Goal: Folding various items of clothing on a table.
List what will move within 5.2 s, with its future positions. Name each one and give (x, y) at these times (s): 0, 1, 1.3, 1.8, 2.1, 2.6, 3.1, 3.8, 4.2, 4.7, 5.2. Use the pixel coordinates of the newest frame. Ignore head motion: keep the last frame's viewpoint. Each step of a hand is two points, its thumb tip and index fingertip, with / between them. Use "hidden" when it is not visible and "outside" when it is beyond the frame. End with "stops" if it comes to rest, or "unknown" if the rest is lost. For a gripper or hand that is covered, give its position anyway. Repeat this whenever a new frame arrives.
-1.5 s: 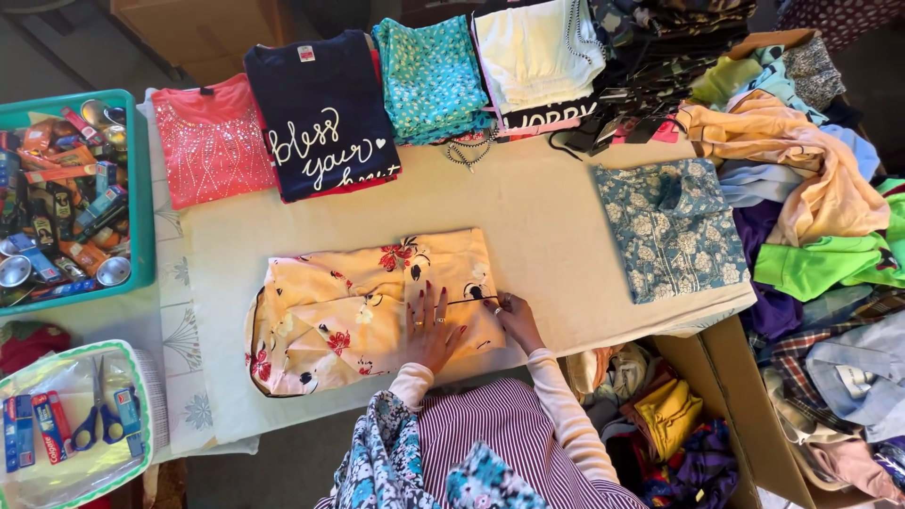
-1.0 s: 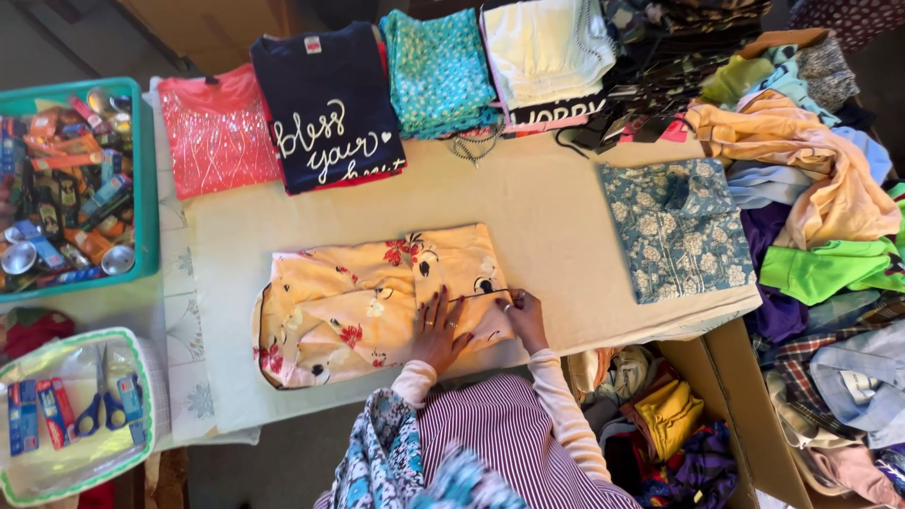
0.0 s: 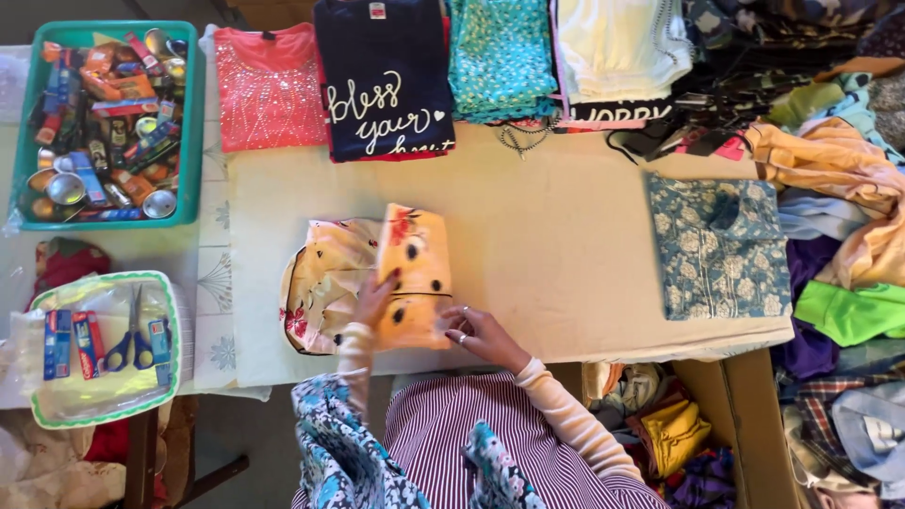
peach floral shirt: (371, 283) (351, 285) (354, 285) (364, 270) (367, 263) (380, 271) (469, 271) (482, 270) (474, 274) (468, 270) (468, 265)
left hand: (397, 273)/(400, 272) (295, 306)/(267, 308) (324, 322)/(275, 329) (330, 311)/(344, 307) (316, 310)/(320, 303) (328, 252)/(337, 242) (407, 242)/(413, 246) (429, 266)/(420, 269) (410, 267)/(406, 271) (416, 226)/(419, 223) (412, 259)/(410, 271)
right hand: (450, 333)/(445, 317) (461, 329)/(461, 315) (453, 332)/(452, 318) (361, 328)/(346, 291) (377, 309)/(366, 286) (422, 312)/(413, 287) (531, 275)/(530, 277) (523, 288)/(542, 262) (526, 288)/(542, 264) (520, 285)/(534, 270) (523, 287)/(532, 277)

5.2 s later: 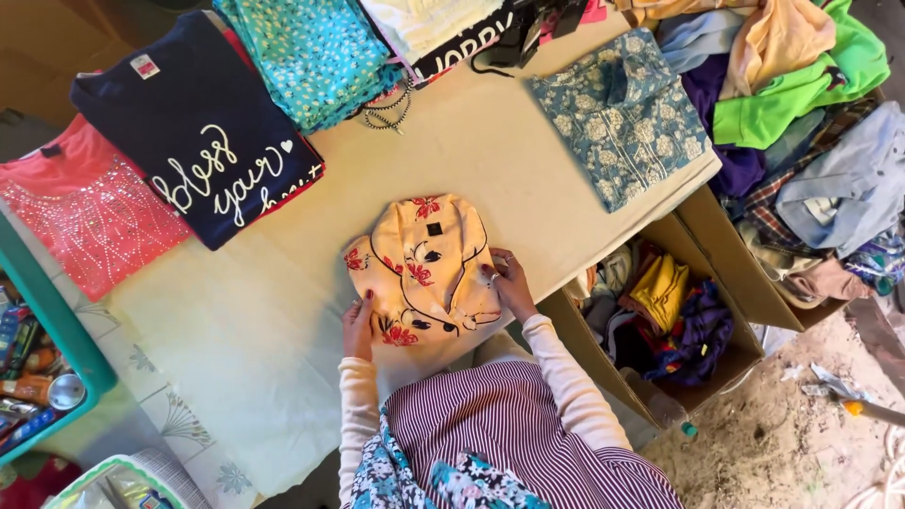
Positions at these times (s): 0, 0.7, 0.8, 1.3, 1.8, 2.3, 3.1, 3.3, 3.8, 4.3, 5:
peach floral shirt: (424, 271) (426, 277) (426, 278) (434, 276) (429, 275) (429, 275) (426, 276) (427, 272) (430, 282) (463, 274) (652, 146)
left hand: (368, 293)/(373, 304) (377, 268)/(365, 272) (379, 265)/(370, 269) (379, 254)/(374, 264) (355, 254)/(370, 260) (375, 284)/(366, 289) (391, 344)/(389, 330) (402, 337)/(395, 322) (392, 302)/(364, 293) (430, 283)/(411, 255) (621, 164)/(606, 125)
right hand: (485, 267)/(488, 252) (485, 270)/(487, 258) (485, 269)/(487, 259) (487, 267)/(488, 258) (486, 268)/(486, 259) (485, 279)/(486, 263) (480, 301)/(488, 274) (480, 308)/(487, 279) (477, 273)/(494, 248) (501, 270)/(494, 234) (695, 123)/(684, 90)

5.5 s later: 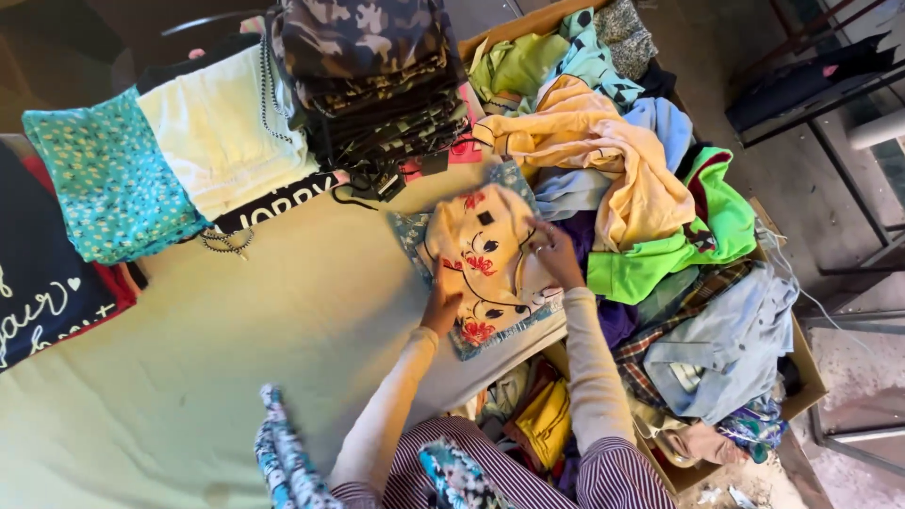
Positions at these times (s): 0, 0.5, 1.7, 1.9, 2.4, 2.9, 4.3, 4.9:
peach floral shirt: (485, 260) (480, 256) (496, 260) (492, 256) (510, 254) stops
plain peach shirt with dark piping: (608, 148) (608, 148) (608, 148) (608, 148) (612, 159) (479, 347) (191, 409) (190, 423)
left hand: (459, 296)/(437, 256) (456, 292)/(438, 248) (454, 257)/(444, 258) (444, 257)/(438, 255) (404, 349)/(412, 341) (430, 369)/(421, 333) outside outside
right hand: (539, 252)/(528, 220) (534, 247)/(527, 220) (531, 312)/(559, 309) (530, 308)/(562, 295) (590, 247)/(605, 234) outside (357, 444)/(356, 439) (365, 463)/(365, 452)

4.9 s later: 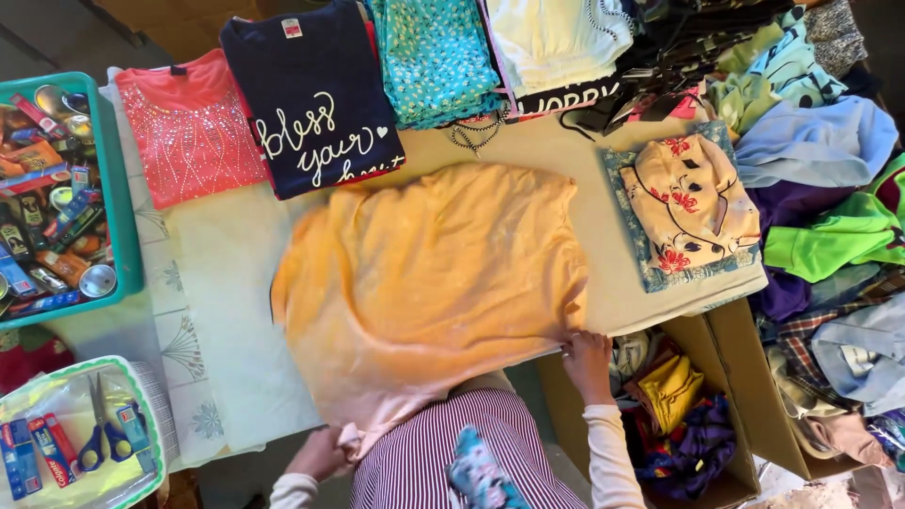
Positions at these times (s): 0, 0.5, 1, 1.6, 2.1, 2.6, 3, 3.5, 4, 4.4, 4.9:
plain peach shirt with dark piping: (431, 280) (426, 259) (410, 256) (421, 283) (443, 286) (408, 289) (189, 349) (364, 237) (366, 244) (370, 251) (377, 245)
left hand: (347, 439)/(342, 427) (255, 320)/(268, 302) (246, 444)/(252, 429) (390, 422)/(383, 402) (376, 362)/(410, 354) (354, 335)/(386, 326) (430, 419)/(451, 409) (480, 395)/(499, 385) (336, 349)/(295, 342) (340, 384)/(345, 375) (428, 358)/(435, 354)
right hand: (565, 347)/(565, 338) (610, 246)/(604, 246) (624, 266)/(622, 265) (500, 374)/(507, 333) (507, 396)/(492, 385) (540, 317)/(534, 306) (502, 212)/(500, 163) (538, 246)/(523, 237) (485, 320)/(495, 309) (525, 291)/(524, 280) (450, 378)/(447, 355)

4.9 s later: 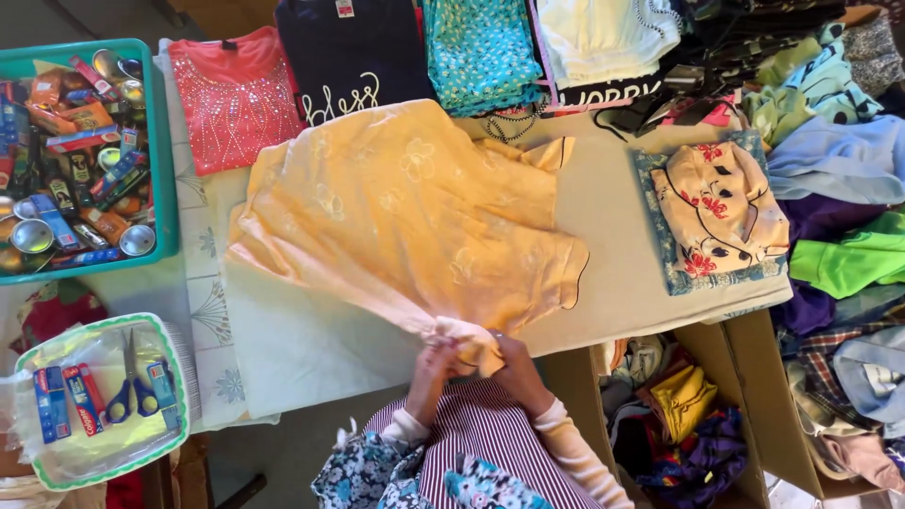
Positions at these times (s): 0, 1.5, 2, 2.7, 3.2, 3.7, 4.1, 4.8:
plain peach shirt with dark piping: (413, 226) (450, 248) (442, 264) (437, 251) (442, 259) (443, 267) (440, 263) (429, 240)
left hand: (452, 342)/(459, 339) (283, 365)/(253, 338) (328, 390)/(320, 386) (333, 378)/(312, 380) (304, 405)/(307, 411) (311, 423)/(317, 420) (303, 416)/(297, 415) (292, 327)/(273, 330)
right hand: (476, 362)/(474, 339) (691, 274)/(688, 267) (611, 330)/(598, 323) (567, 342)/(568, 337) (587, 360)/(580, 355) (604, 379)/(597, 374) (615, 371)/(609, 367) (568, 274)/(581, 263)

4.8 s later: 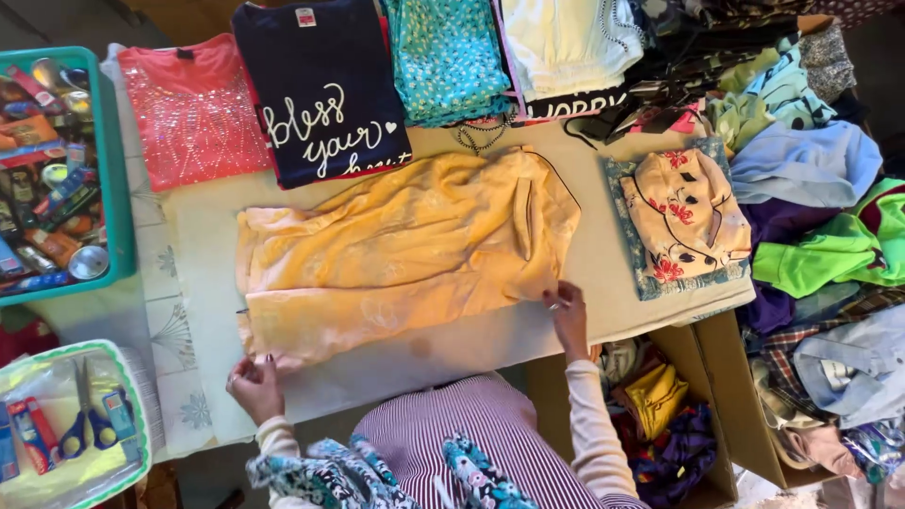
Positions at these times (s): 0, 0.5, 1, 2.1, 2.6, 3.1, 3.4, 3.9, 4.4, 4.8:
left hand: (269, 351)/(248, 355) (270, 371)/(266, 374) (287, 367)/(262, 369) unknown
right hand: (551, 289)/(564, 278) (563, 298)/(569, 303) (563, 316)/(580, 313) (487, 285)/(507, 253) (496, 255)/(502, 233) (515, 268)/(516, 259) (516, 317)/(525, 298) (539, 196)/(561, 181) (527, 166)/(545, 158) (563, 158)/(571, 153)

